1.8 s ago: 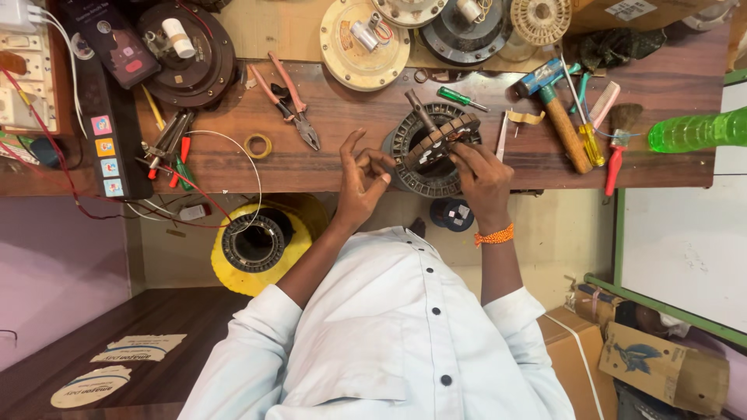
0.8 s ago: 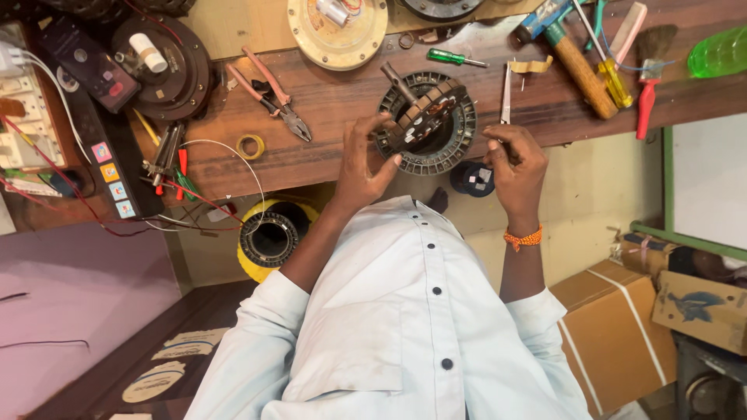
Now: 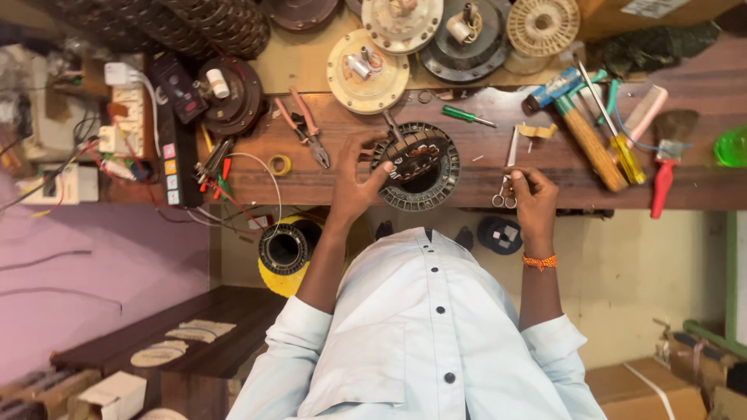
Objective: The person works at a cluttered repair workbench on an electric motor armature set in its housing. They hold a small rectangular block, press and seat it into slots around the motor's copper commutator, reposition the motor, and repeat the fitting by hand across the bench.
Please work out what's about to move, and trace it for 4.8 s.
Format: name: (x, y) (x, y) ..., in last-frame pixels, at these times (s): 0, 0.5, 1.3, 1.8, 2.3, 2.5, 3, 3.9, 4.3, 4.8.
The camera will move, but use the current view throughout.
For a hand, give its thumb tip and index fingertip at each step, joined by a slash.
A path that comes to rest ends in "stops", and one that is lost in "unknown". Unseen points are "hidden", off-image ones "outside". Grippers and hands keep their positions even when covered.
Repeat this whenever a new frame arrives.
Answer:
copper-wound motor armature with shaft: (414, 156) (399, 147) (416, 168) (404, 143) (404, 144) (405, 146) (404, 146) (402, 144) (408, 158) (417, 166)
left hand: (387, 165)/(379, 137) (403, 155)/(384, 134) (414, 190)/(398, 141) (401, 154)/(399, 123) (401, 152)/(399, 127) (400, 154)/(398, 132) (400, 156)/(391, 126) (395, 159)/(377, 123) (400, 175)/(395, 158) (411, 196)/(411, 180)
right hand: (514, 172)/(505, 172) (493, 170)/(486, 172) (479, 177)/(475, 180) (475, 177)/(471, 180) (486, 179)/(482, 180) (488, 183)/(483, 185) (497, 177)/(490, 177) (498, 194)/(491, 192) (500, 203)/(494, 203) (496, 185)/(490, 186)

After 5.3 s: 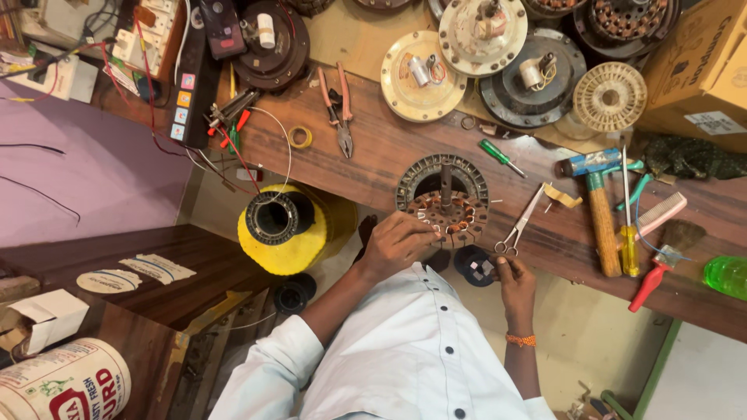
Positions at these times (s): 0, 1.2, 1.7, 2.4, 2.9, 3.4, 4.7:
copper-wound motor armature with shaft: (447, 218) (444, 188) (442, 154) (442, 166) (442, 166) (454, 168) (440, 162)
black slotted ring housing: (442, 196) (442, 196) (444, 157) stops
tan insulation strip: (563, 196) (563, 196) (563, 196) (563, 196) (563, 196) (563, 196) (583, 208)
left hand: (429, 243)/(434, 236) (445, 147)/(445, 147) (401, 158)/(403, 154) (403, 159)/(402, 150) (415, 170)/(415, 162) (441, 186)/(444, 183) (439, 242)/(446, 221)
right hand: (499, 257)/(494, 254) (497, 256)/(491, 252) (495, 251)/(488, 247) (472, 212)/(467, 198) (458, 252)/(449, 250) (434, 252)/(429, 249) (588, 205)/(600, 197)

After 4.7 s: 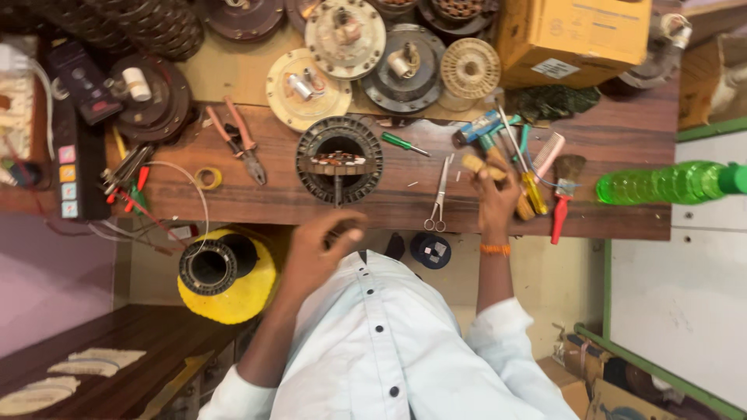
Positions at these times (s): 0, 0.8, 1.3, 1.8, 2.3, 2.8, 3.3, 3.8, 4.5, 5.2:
copper-wound motor armature with shaft: (338, 163) (338, 163) (338, 163) (338, 163) (342, 166) (353, 165) (354, 161) (356, 160) (348, 157) (351, 164)
tan insulation strip: (482, 168) (425, 225) (422, 187) (398, 180) (389, 169) (388, 164) (392, 158) (391, 160) (380, 162) (376, 164)
left hand: (360, 236)/(361, 215) (403, 214)/(411, 219) (341, 212)/(346, 206) (323, 208)/(325, 196) (339, 192)/(333, 154) (355, 191)/(353, 146) (355, 187)/(359, 146) (359, 183)/(361, 146) (358, 174)/(360, 144) (358, 181)/(355, 146)
right hand: (482, 164)/(491, 154) (430, 228)/(434, 227) (425, 192)/(422, 191) (400, 179)/(403, 167) (396, 170)/(394, 158) (389, 160)/(389, 152) (395, 155)/(397, 145) (394, 156)/(394, 147) (384, 158)/(382, 149) (380, 158)/(382, 151)

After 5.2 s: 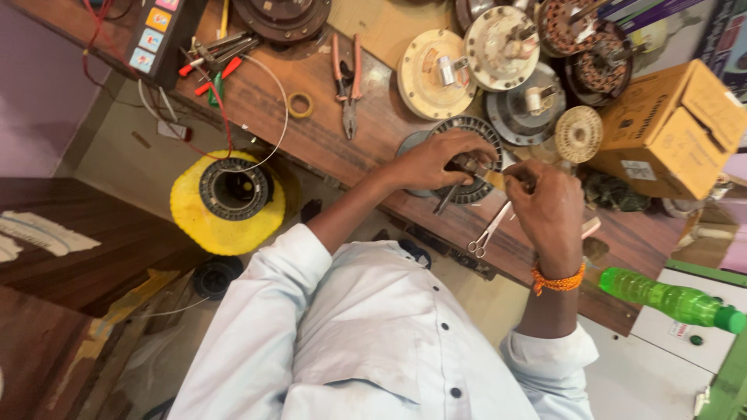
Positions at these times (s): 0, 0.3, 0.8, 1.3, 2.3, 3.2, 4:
copper-wound motor armature with shaft: (469, 167) (466, 169) (475, 162) (479, 167) (485, 151) stops
tan insulation strip: (497, 180) (492, 178) (499, 175) (495, 175) (504, 164) (506, 167) (513, 163)
left hand: (470, 186)/(494, 156) (474, 185)/(494, 161) (483, 182)/(500, 131) (481, 181)/(505, 144) (485, 164)/(499, 137) (493, 169)/(505, 139) (497, 170)/(508, 140)
right hand: (512, 178)/(512, 171) (504, 172)/(504, 167) (506, 171)/(504, 160) (503, 178)/(506, 169) (507, 162)/(513, 157) (518, 160)/(520, 156) (520, 156)/(525, 156)

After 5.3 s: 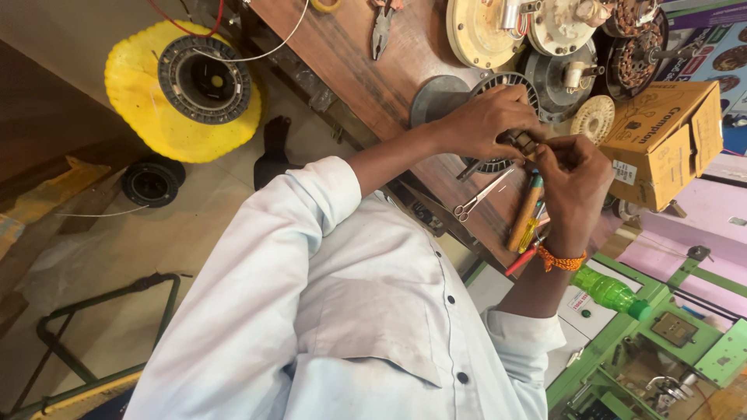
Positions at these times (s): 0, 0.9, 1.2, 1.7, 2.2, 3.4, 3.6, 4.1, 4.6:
copper-wound motor armature with shaft: (514, 140) (498, 142) (494, 141) (499, 139) (500, 136) (496, 141) stops
tan insulation strip: (533, 152) (513, 154) (505, 152) (516, 152) (523, 150) (526, 161) stops
left hand: (522, 167)/(546, 133) (499, 158)/(517, 140) (493, 157)/(508, 138) (498, 156)/(516, 138) (505, 155)/(520, 133) (501, 157)/(519, 139) stops
right hand: (544, 146)/(549, 143) (529, 164)/(529, 158) (519, 162)/(520, 158) (526, 154)/(526, 153) (529, 153)/(530, 152) (521, 163)/(518, 165) (518, 162)/(517, 164) (518, 165)/(521, 170) (502, 163)/(520, 172)

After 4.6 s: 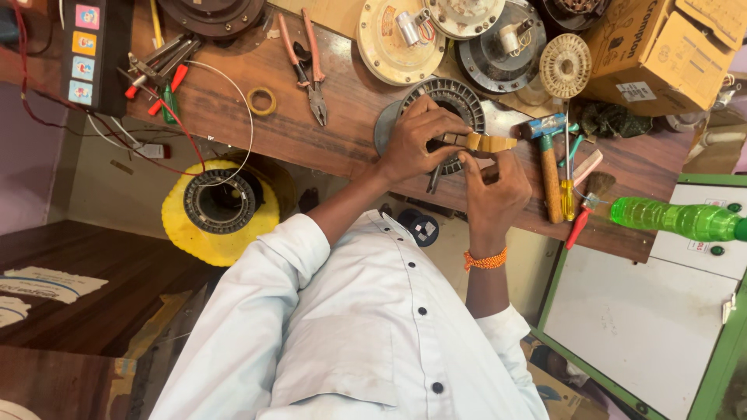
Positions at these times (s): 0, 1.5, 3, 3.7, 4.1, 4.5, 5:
copper-wound motor armature with shaft: (451, 140) (446, 140) (443, 139) (441, 136) (443, 119) stops
tan insulation strip: (489, 144) (478, 144) (465, 141) (473, 142) (472, 119) (465, 110) (464, 113)
left hand: (463, 153)/(466, 130) (452, 154)/(458, 132) (449, 153)/(456, 125) (439, 148)/(454, 124) (448, 130)/(453, 109) (451, 122)/(451, 102) (451, 127)/(454, 100)
right hand: (463, 155)/(485, 155) (484, 148)/(482, 150) (470, 146)/(471, 146) (479, 157)/(496, 137) (485, 130)/(493, 118) (478, 123)/(478, 116) (469, 130)/(474, 134)

